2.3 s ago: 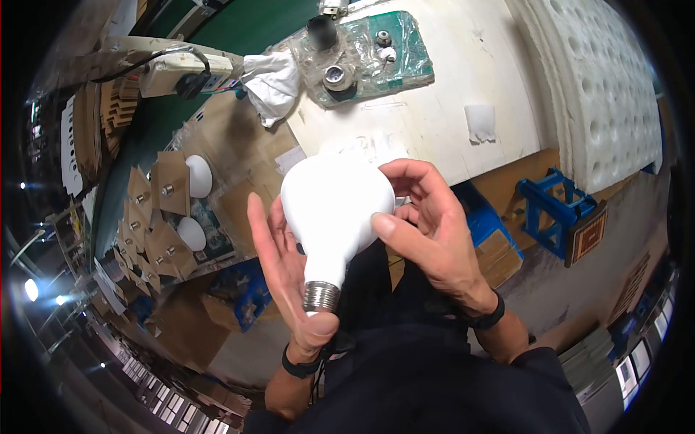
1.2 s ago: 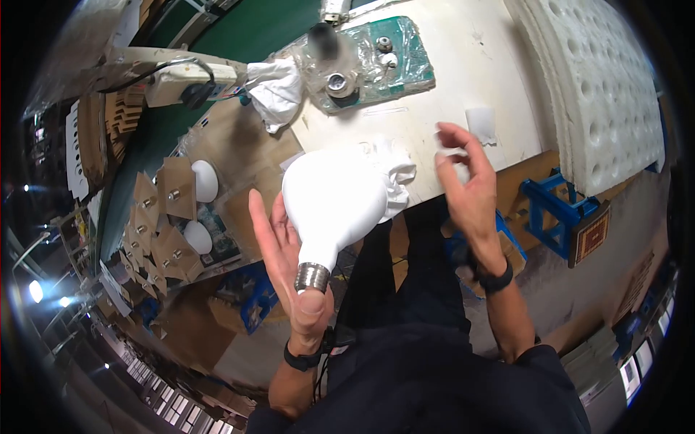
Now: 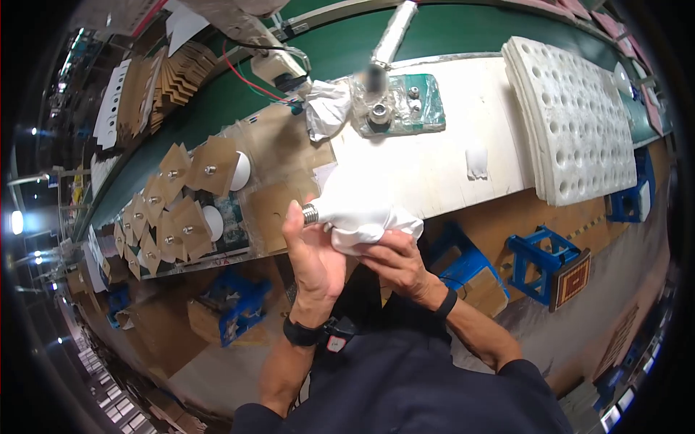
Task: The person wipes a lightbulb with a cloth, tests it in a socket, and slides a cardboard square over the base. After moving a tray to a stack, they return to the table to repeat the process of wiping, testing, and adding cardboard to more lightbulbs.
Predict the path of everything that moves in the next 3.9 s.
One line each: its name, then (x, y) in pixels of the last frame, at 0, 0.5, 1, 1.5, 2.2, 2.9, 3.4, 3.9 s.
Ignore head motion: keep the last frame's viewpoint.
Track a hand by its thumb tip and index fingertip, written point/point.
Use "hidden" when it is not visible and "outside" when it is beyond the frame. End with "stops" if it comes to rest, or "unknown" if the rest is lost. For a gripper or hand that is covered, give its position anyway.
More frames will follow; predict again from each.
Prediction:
white lightbulb: (353, 204) (399, 250) (445, 166) (428, 77) (413, 71) (410, 73) (409, 73) (341, 177)
white wiping cloth: (378, 230) (389, 202) stops
cardboard square with hole: hidden hidden hidden (283, 202) (283, 202) (292, 222) (248, 227) (287, 219)
left hand: (286, 204)/(332, 186) (393, 349)/(348, 187) (410, 218)/(356, 139) (313, 207)/(270, 199) (323, 226)/(287, 211) (299, 227)/(294, 226) (238, 246)/(241, 249) (303, 233)/(308, 221)
right hand: (375, 266)/(362, 260) (475, 177)/(379, 187) (482, 146)/(434, 134) (412, 92)/(429, 57) (398, 85)/(413, 50) (394, 86)/(407, 52) (393, 88)/(409, 49) (353, 154)/(352, 123)

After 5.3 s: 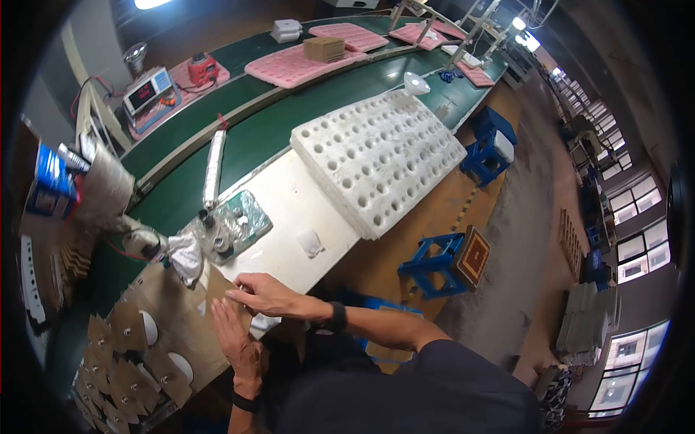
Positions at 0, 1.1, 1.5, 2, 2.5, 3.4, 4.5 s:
white lightbulb: (415, 84) (417, 72) (416, 77) (267, 274) (241, 330) (265, 305) (250, 281)
left hand: (253, 325)/(227, 299) (358, 179)/(328, 177) (343, 194)/(315, 191) (267, 314)/(227, 274) (198, 357)/(224, 334) (207, 306)/(249, 305) (233, 294)/(244, 285)
right hand: (232, 295)/(236, 294) (412, 70)/(416, 59) (434, 66)/(410, 63) (292, 239)/(244, 257) (237, 294)/(222, 317) (254, 265)/(249, 294) (248, 271)/(244, 252)

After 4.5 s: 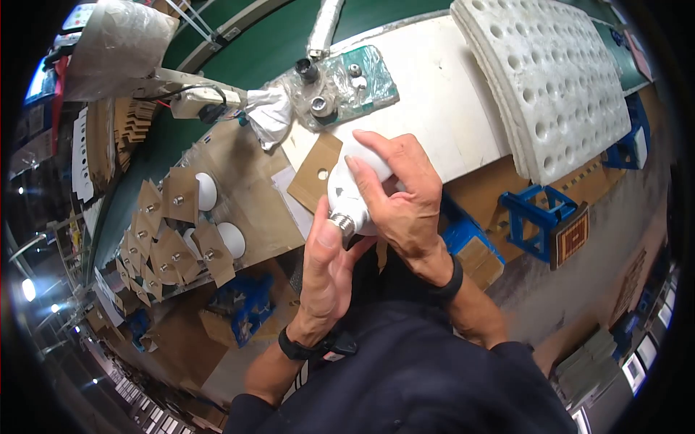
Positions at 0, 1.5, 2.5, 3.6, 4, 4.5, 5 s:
white lightbulb: (353, 190) (276, 219) (267, 227) (323, 267) (385, 266) (460, 179) (424, 183)
white wiping cloth: hidden (356, 204) (266, 201) (396, 175) (388, 202) (394, 195) (413, 185)
left hand: (318, 223)/(341, 187) (221, 247)/(271, 219) (223, 251)/(273, 217) (337, 353)/(243, 223) (386, 342)/(363, 245) (406, 222)/(385, 170) (404, 228)/(385, 191)
right hand: (354, 175)/(357, 143) (354, 199)/(346, 166) (277, 250)/(271, 232) (385, 178)/(388, 160) (436, 219)/(370, 218) (505, 146)/(439, 143) (470, 162)/(420, 152)

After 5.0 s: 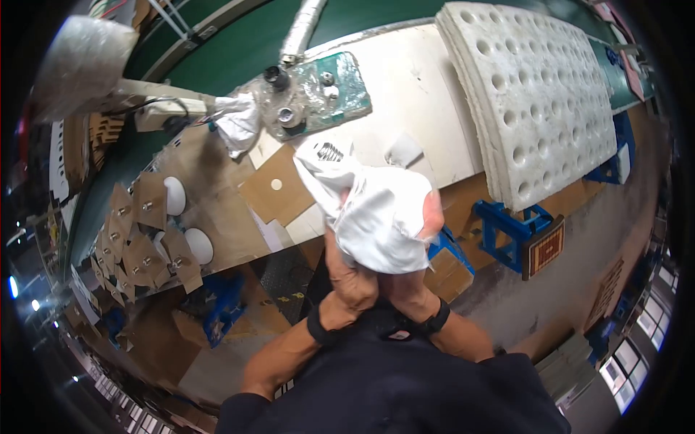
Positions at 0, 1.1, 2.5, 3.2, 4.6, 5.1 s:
white lightbulb: (386, 212) (323, 70) (280, 216) (219, 324) (232, 201) (232, 201)
white wiping cloth: (375, 212) (308, 240) (308, 240) (308, 240) (343, 211) (361, 216)
cardboard square with hole: (277, 184) (273, 193) (202, 278) (213, 335) (207, 214) (207, 214)
empty white foam tray: (532, 98) (532, 98) (532, 98) (532, 98) (532, 98) (557, 97)
left hand: (363, 255)/(345, 216) (292, 215)/(282, 196) (186, 319)/(208, 297) (205, 366)/(159, 352) (321, 212)/(327, 180) (345, 181)/(335, 147)
right hand: (435, 193)/(384, 178) (313, 79)/(322, 47) (282, 227)/(270, 162) (224, 297)/(212, 281) (369, 184)/(340, 190) (543, 177)/(522, 169)

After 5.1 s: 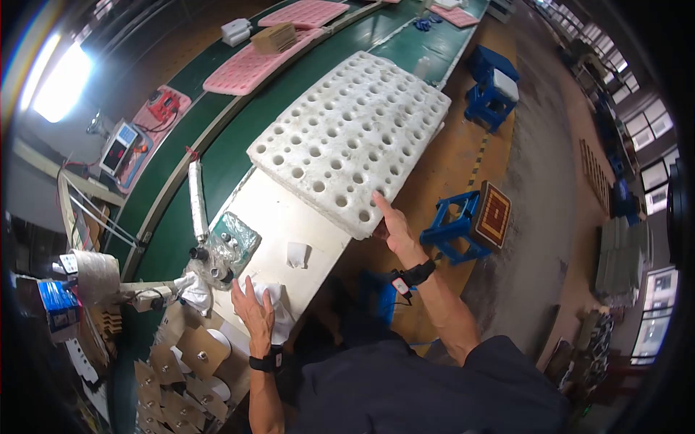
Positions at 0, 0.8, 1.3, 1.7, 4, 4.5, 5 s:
empty white foam tray: (350, 136) (492, 326) outside (520, 420) hidden (652, 269) hidden
left hand: (264, 294)/(246, 278) (376, 345)/(390, 320) (497, 428)/(497, 416) (525, 395)/(518, 393) unknown
right hand: (375, 196)/(369, 202) (498, 398)/(493, 381) outside outside unknown

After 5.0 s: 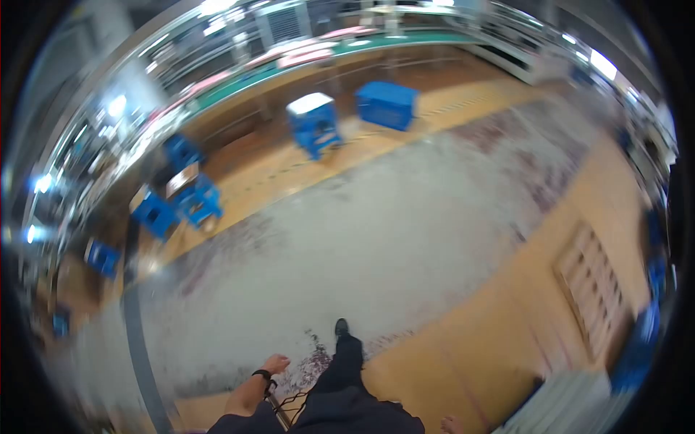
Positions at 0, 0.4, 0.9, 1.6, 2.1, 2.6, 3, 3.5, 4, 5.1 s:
white wiping cloth: hidden hidden hidden hidden hidden hidden hidden (125, 164) (125, 164) (144, 135)
foam tray of lightbulbs: (166, 125) (166, 125) (166, 125) (166, 125) (166, 125) (166, 125) (165, 128) (181, 129) (189, 128) (189, 128)
plastic squeeze bottle: hidden (197, 105) (197, 105) (197, 105) (197, 105) (198, 106) (211, 98) stops
left hand: (287, 365)/(286, 366) (266, 337)/(266, 340) (243, 259)/(244, 267) (202, 178)/(203, 183) (172, 149)/(173, 153) (147, 156)/(147, 161) (148, 148)/(149, 150) (159, 150)/(157, 152) (135, 161)/(130, 165) (142, 141)/(142, 142)
right hand: (445, 415)/(444, 416) (433, 257)/(433, 257) (358, 186)/(362, 190) (238, 117)/(241, 120) (204, 112)/(207, 115) (199, 111)/(205, 108) (214, 103)/(219, 101) (205, 112)/(208, 113) (207, 114)/(209, 117) (182, 84)/(187, 84)

